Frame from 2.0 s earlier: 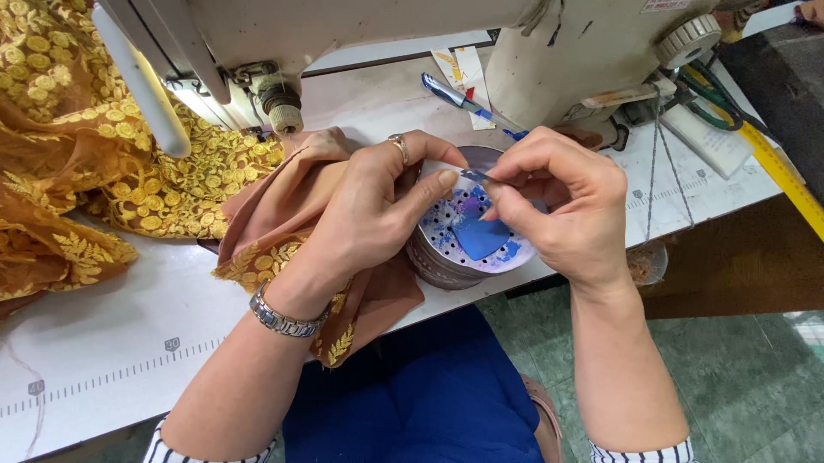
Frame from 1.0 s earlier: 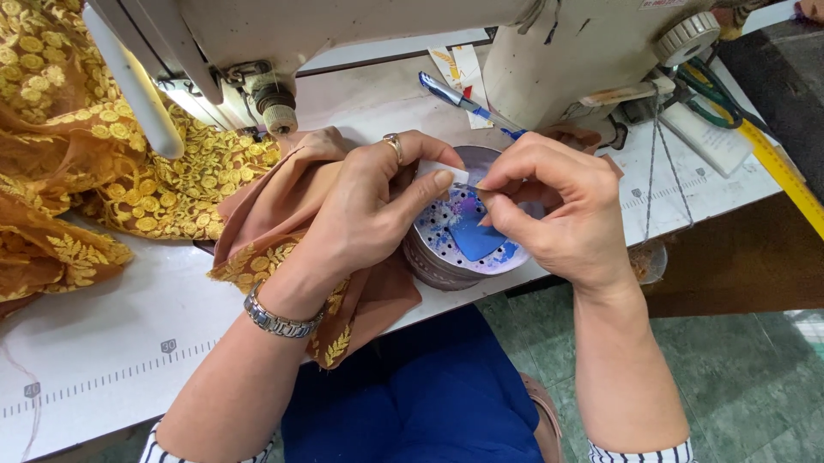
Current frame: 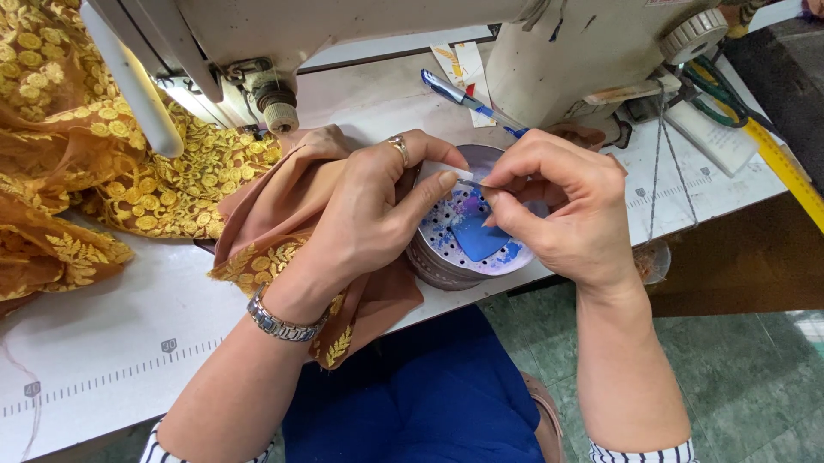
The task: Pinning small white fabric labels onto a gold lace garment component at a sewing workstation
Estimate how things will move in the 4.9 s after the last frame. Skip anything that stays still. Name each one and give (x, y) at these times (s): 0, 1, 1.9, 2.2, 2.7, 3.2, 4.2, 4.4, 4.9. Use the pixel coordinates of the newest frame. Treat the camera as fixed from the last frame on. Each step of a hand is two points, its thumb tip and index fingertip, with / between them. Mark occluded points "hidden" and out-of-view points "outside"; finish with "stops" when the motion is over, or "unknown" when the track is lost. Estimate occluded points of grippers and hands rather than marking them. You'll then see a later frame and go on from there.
razor blade: (471, 184) (474, 193) (472, 195) (477, 178) (484, 176) (480, 172) (480, 206) stops
right hand: (486, 188)/(485, 187) (484, 194)/(486, 195) (484, 196)/(482, 196) (483, 185)/(493, 186) (489, 191)/(506, 176) (490, 182)/(497, 179) (492, 196)/(493, 214) stops

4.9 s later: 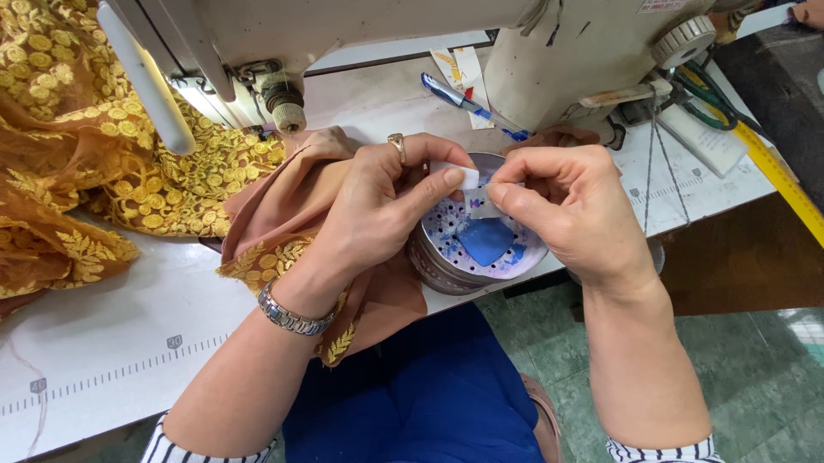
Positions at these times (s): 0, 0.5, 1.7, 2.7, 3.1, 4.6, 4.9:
razor blade: (482, 202) (484, 198) (482, 205) (484, 173) (483, 173) (485, 184) (482, 176)
right hand: (488, 187)/(493, 209) (489, 182)/(494, 205) (494, 216)/(495, 203) (493, 175)/(498, 177) (493, 175)/(499, 176) (496, 185)/(495, 185) (491, 182)/(498, 181)

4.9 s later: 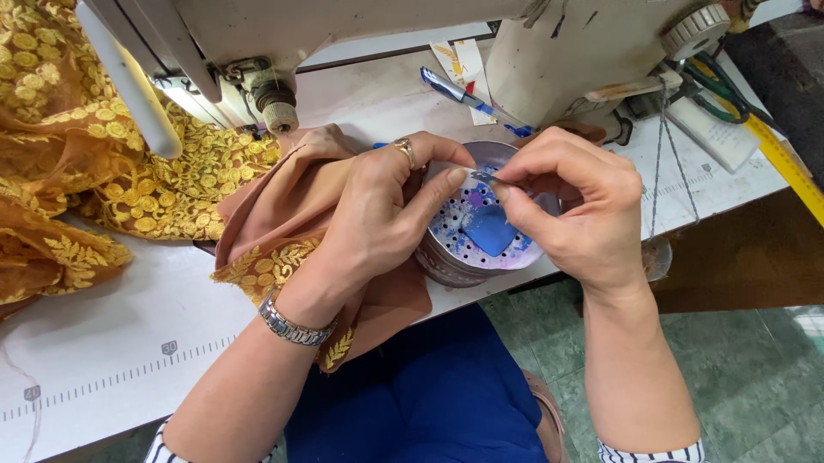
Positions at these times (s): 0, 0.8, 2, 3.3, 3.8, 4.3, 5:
razor blade: (483, 176) (491, 192) (486, 173) (484, 178) (489, 195) (488, 172) (484, 183)

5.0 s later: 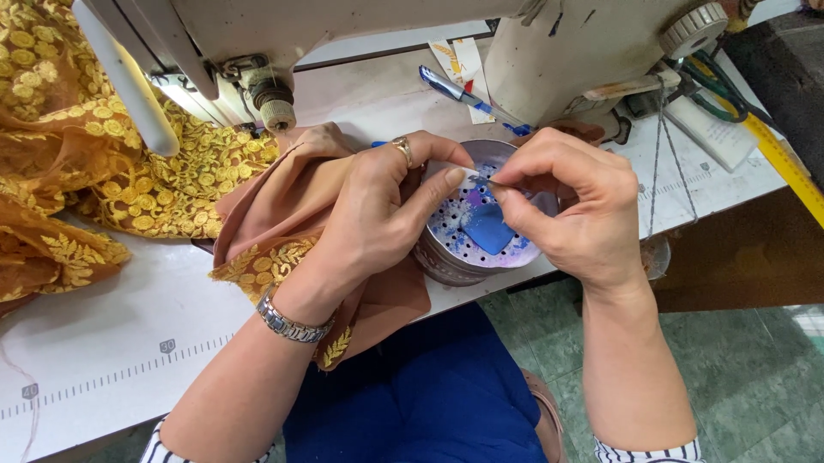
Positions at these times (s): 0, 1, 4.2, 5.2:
small white tailor's chalk: (466, 175) hidden (474, 203) (413, 204)
razor blade: (482, 181) (489, 212) hidden hidden
left hand: (459, 170)/(467, 170) (461, 166)/(472, 157) (457, 215)/(473, 192) (190, 414)/(193, 420)
right hand: (495, 183)/(497, 183) (483, 220)/(496, 155) unknown

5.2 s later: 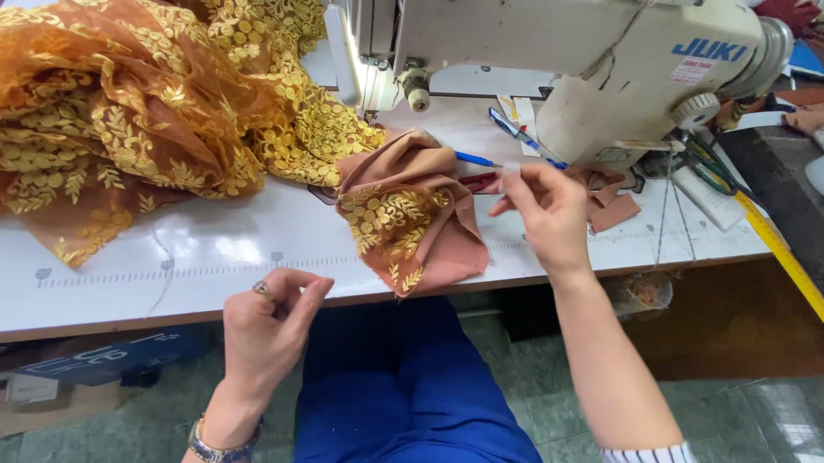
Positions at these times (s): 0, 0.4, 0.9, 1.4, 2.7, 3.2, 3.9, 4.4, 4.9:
small white tailor's chalk: (510, 170) (481, 140) (501, 133) (495, 142) (481, 165) (481, 165) (482, 166) hidden hidden
gold lace garment with pinkish-brown lining: (393, 193) (393, 193) (393, 193) (393, 193) (393, 193) (393, 193) (393, 193) (400, 188) (378, 207)
left hand: (326, 283)/(321, 293) (333, 236)/(322, 256) (305, 222)/(308, 239) (300, 211)/(301, 230) (260, 321)/(256, 369) (297, 270)/(296, 320) (420, 188)/(417, 251) (404, 204)/(411, 190) (372, 234)/(378, 229)
right hand: (502, 175)/(498, 181) (477, 145)/(476, 147) (497, 138)/(492, 141) (488, 155)/(479, 160) (487, 169)/(476, 160) (485, 172)/(475, 162) (481, 172)/(471, 167) (474, 178)/(468, 174) (438, 197)/(427, 169)

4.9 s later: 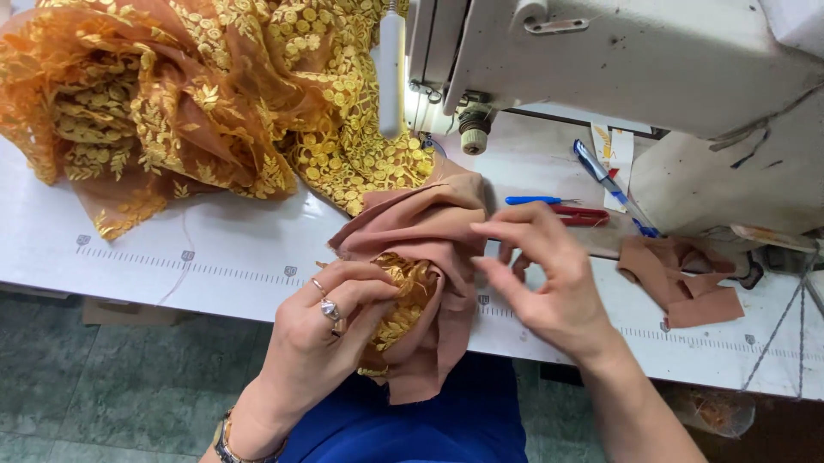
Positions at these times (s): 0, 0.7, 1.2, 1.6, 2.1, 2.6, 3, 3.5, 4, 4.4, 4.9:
gold lace garment with pinkish-brown lining: (409, 251) (435, 261) (431, 262) (421, 268) (424, 268) (421, 263) (425, 260) (424, 261) (415, 254) (422, 258) (421, 257)
left hand: (385, 296)/(393, 293) (366, 348)/(377, 336) (332, 298)/(346, 267) (358, 305)/(355, 303) (391, 301)/(391, 294) (403, 268)/(405, 258) (391, 255)/(383, 259) (392, 247)/(397, 245) (380, 215)/(384, 215) (390, 230)/(401, 226) (393, 245)/(393, 229)
right hand: (478, 263)/(472, 230) (526, 228)/(515, 216) (504, 253)/(494, 248) (429, 259)/(413, 252) (405, 220)/(415, 218) (427, 232)/(428, 226) (418, 307)/(425, 305) (442, 328)/(429, 320) (392, 344)/(386, 342) (427, 322)/(419, 318) (453, 267)/(447, 263)

